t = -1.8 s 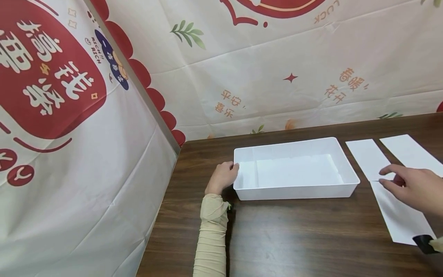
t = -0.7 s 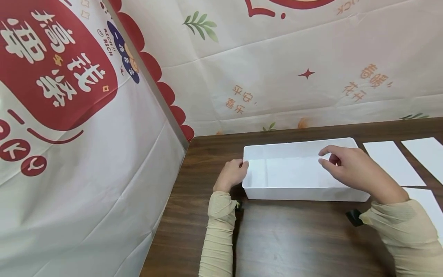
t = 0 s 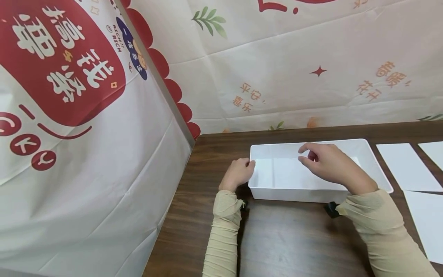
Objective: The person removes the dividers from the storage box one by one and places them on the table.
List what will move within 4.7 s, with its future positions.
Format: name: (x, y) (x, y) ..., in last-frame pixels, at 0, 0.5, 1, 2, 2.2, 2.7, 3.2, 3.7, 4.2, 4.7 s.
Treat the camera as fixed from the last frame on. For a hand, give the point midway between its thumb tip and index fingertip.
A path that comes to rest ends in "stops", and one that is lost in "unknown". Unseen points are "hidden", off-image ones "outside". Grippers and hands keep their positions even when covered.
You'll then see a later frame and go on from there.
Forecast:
right hand: (305, 157) (284, 155) (275, 161) (273, 166) stops

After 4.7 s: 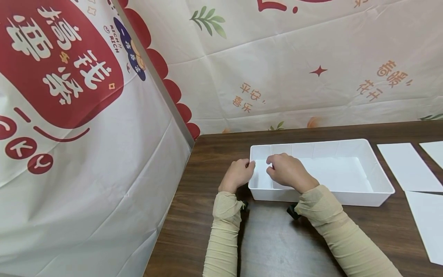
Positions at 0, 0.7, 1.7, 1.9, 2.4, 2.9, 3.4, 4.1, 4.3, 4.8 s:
right hand: (276, 166) (275, 165) (274, 163) (275, 163) (275, 161) (275, 160) (275, 159) stops

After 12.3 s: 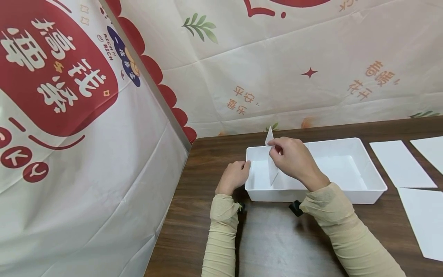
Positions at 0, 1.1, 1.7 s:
white plastic divider: (273, 155) (312, 145) hidden
right hand: (278, 147) (319, 134) unknown

